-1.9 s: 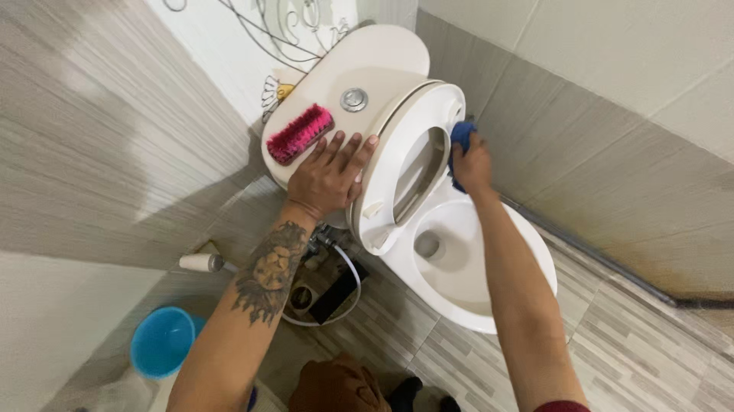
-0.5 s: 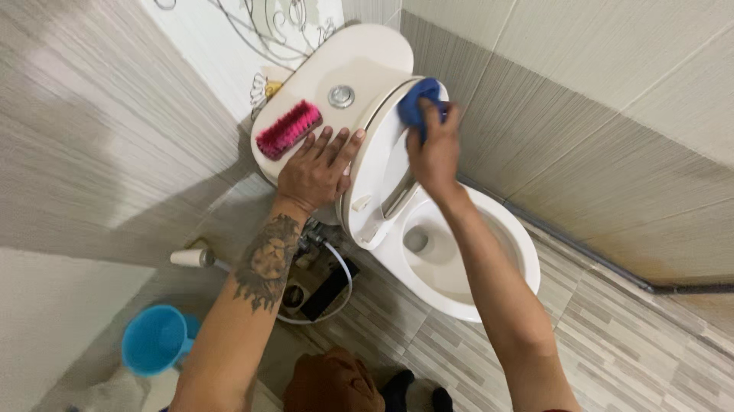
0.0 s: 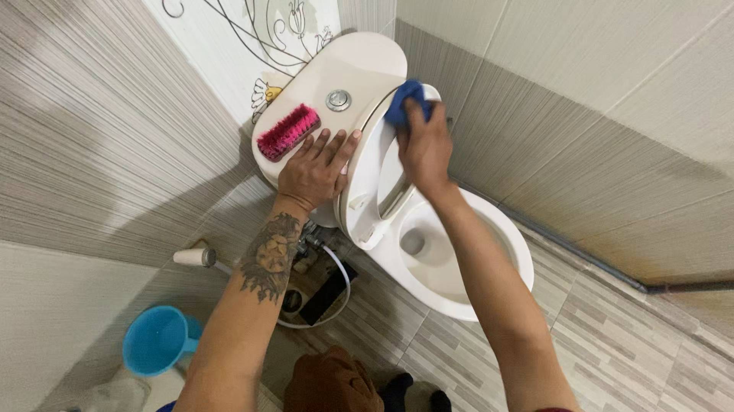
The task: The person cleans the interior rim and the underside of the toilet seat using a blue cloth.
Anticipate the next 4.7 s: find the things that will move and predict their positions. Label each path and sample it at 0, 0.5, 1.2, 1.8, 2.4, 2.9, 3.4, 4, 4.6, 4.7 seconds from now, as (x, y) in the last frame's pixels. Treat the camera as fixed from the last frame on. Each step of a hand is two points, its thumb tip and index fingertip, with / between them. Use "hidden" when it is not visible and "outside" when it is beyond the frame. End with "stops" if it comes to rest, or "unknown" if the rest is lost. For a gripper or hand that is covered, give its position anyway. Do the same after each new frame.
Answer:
blue cloth: (406, 103) (366, 186) (392, 139) (373, 192) (366, 200) (361, 223) (361, 232) (359, 206) (366, 235) (384, 243)
right hand: (400, 132)/(407, 105) (359, 212)/(363, 186) (384, 156)/(393, 132) (365, 213)/(372, 188) (367, 221)/(359, 200) (353, 242)/(362, 219) (357, 236)/(367, 218) (359, 230)/(357, 206) (367, 243)/(372, 228) (379, 235)/(390, 221)

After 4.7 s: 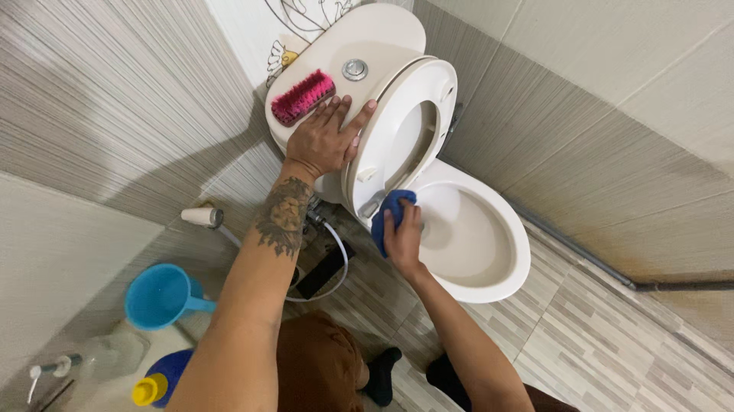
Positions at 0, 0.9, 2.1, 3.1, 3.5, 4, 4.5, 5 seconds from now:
blue cloth: (390, 215) (373, 208) (398, 184) (404, 173) (399, 197) (392, 175) (420, 169) (382, 220)
right hand: (386, 208)/(397, 195) (367, 221)/(383, 198) (401, 205)/(397, 185) (409, 196)/(406, 177) (393, 188)/(391, 171) (389, 167)/(398, 148) (412, 189)/(420, 165) (379, 216)/(394, 207)

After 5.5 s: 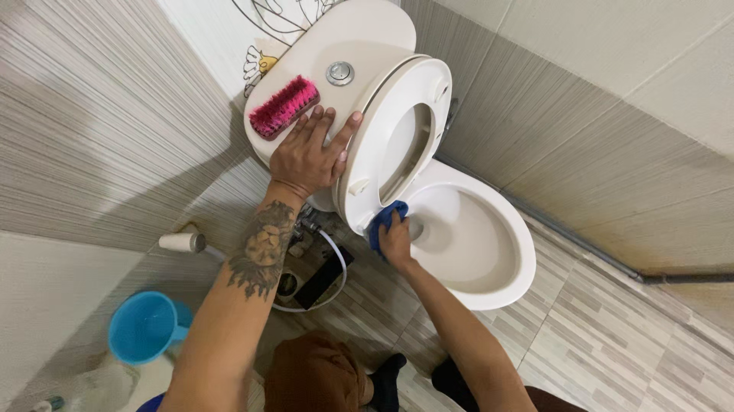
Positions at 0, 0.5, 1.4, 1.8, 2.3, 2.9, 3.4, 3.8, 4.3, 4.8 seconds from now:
blue cloth: (385, 222) (439, 159) (450, 131) (446, 139) (446, 129) (446, 121) (444, 117) (441, 117) (430, 104) (415, 84)
right hand: (383, 225)/(394, 209) (428, 168)/(438, 156) (443, 148)/(452, 125) (443, 146)/(451, 127) (441, 138)/(450, 115) (441, 138)/(445, 115) (439, 134)/(445, 110) (436, 137)/(442, 112) (426, 130)/(430, 98) (409, 120)/(414, 86)

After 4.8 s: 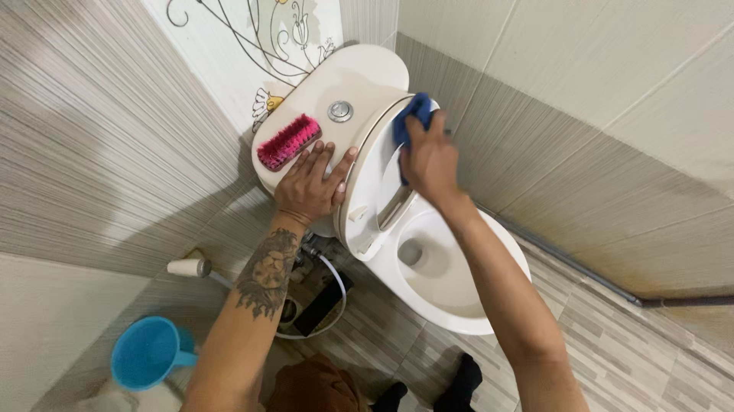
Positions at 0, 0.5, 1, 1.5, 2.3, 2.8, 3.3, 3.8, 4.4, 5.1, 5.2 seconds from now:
blue cloth: (411, 118) (419, 120) (422, 118) (403, 126) (404, 126) (373, 193) (390, 145) (385, 198) (378, 175) (390, 148) (409, 130)
right hand: (406, 150)/(410, 119) (410, 155)/(413, 124) (409, 148)/(418, 115) (389, 160)/(399, 127) (392, 161)/(405, 126) (369, 219)/(364, 195) (380, 176)/(393, 143) (381, 220)/(390, 190) (365, 198)/(383, 167) (381, 175)/(394, 148) (399, 150)/(417, 126)

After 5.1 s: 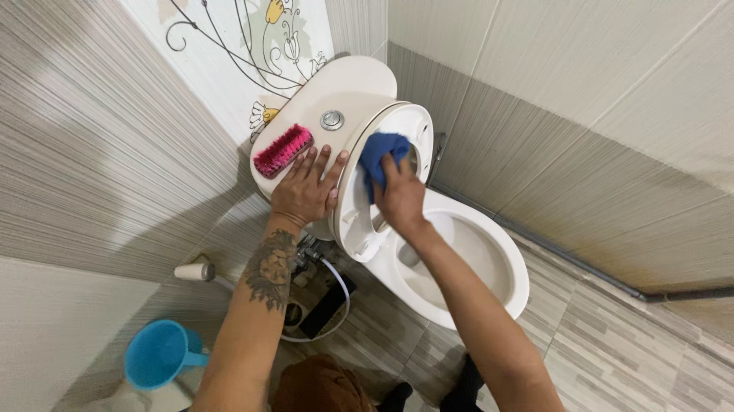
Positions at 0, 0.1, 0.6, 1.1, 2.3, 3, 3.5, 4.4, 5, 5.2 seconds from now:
blue cloth: (382, 153) (399, 135) (381, 150) (387, 143) (426, 134) (386, 159) (379, 232) (412, 149) (418, 187) (427, 160)
right hand: (375, 179)/(385, 154) (390, 155)/(406, 131) (371, 167)/(391, 144) (380, 153)/(399, 134) (419, 129)/(438, 116) (390, 148)/(412, 140) (380, 235)/(387, 213) (418, 162)/(416, 147) (416, 186)/(432, 173) (422, 164)/(446, 149)

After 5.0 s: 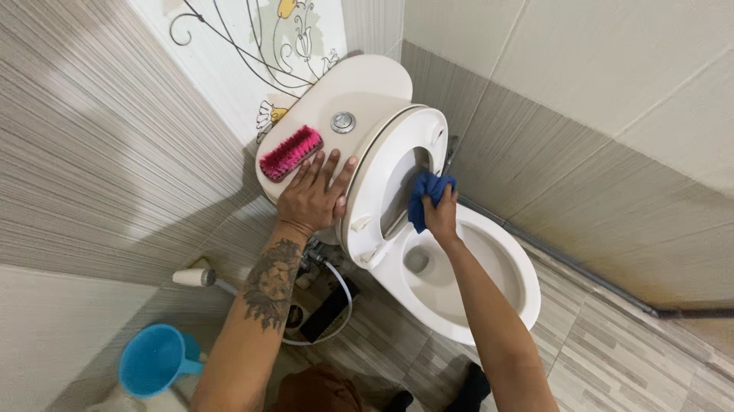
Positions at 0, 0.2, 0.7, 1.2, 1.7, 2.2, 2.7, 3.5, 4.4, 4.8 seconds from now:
blue cloth: (428, 196) (438, 169) (432, 161) (420, 161) (428, 172) (400, 241) (391, 256) (398, 236) (392, 253) (391, 229)
right hand: (425, 195)/(442, 181) (434, 173)/(459, 159) (435, 163)/(441, 161) (398, 174)/(441, 155) (420, 178)/(441, 167) (398, 217)/(401, 230) (386, 221)/(377, 240) (399, 247)/(404, 224) (384, 238)/(385, 225) (385, 213)/(385, 206)

